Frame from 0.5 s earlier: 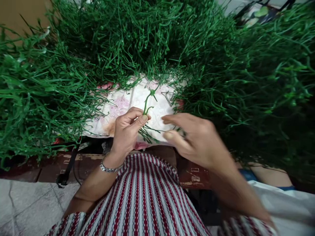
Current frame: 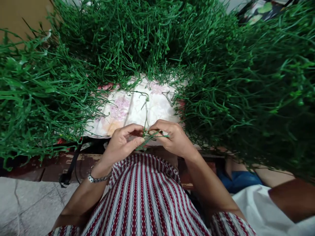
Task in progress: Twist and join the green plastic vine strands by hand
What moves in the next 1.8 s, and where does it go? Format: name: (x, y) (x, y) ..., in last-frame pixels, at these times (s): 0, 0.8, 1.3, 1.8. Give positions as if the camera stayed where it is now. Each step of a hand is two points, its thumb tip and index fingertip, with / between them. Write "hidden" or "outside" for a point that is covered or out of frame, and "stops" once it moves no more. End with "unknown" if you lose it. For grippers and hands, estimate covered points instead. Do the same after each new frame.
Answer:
green plastic vine sprig: (146, 131) (147, 134) (146, 161) (140, 127)
left hand: (143, 136)/(145, 128) (140, 138)/(146, 137) (134, 159)/(128, 170) (143, 133)/(140, 138)
right hand: (151, 132)/(148, 134) (144, 138)/(143, 138) (152, 156)/(154, 159) (146, 128)/(145, 130)

